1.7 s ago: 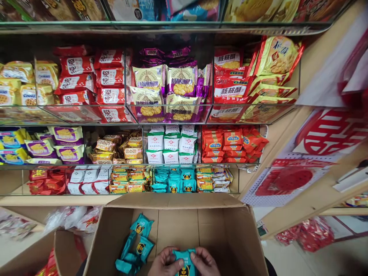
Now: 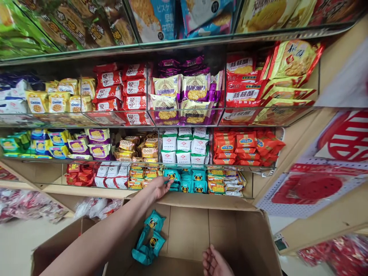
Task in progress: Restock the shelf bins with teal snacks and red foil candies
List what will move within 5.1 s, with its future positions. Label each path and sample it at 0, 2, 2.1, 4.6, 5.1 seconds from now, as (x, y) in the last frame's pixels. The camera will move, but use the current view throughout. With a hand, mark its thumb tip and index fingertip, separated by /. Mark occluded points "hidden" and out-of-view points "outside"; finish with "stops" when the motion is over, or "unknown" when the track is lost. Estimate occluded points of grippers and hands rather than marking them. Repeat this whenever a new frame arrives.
teal snack packet: (171, 179) (177, 173) (178, 172) hidden hidden
left hand: (170, 177)/(167, 174) (172, 156)/(176, 156) (170, 157)/(175, 156) unknown

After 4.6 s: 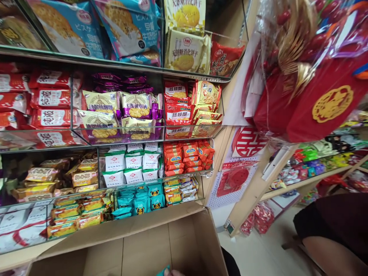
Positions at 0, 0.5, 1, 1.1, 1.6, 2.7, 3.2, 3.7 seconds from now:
teal snack packet: hidden hidden outside outside outside (129, 206) (128, 200) hidden

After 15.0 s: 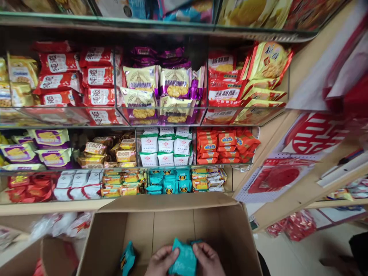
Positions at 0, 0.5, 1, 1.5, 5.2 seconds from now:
teal snack packet: (183, 258) (189, 247) (188, 254) (184, 267) (155, 179)
left hand: (178, 250)/(179, 255) (170, 236)/(186, 250) (181, 262)/(176, 240) (177, 265)/(176, 242) outside/(175, 272)
right hand: (196, 246)/(195, 257) (198, 247)/(196, 245) (196, 260)/(195, 248) (188, 264)/(186, 253) unknown

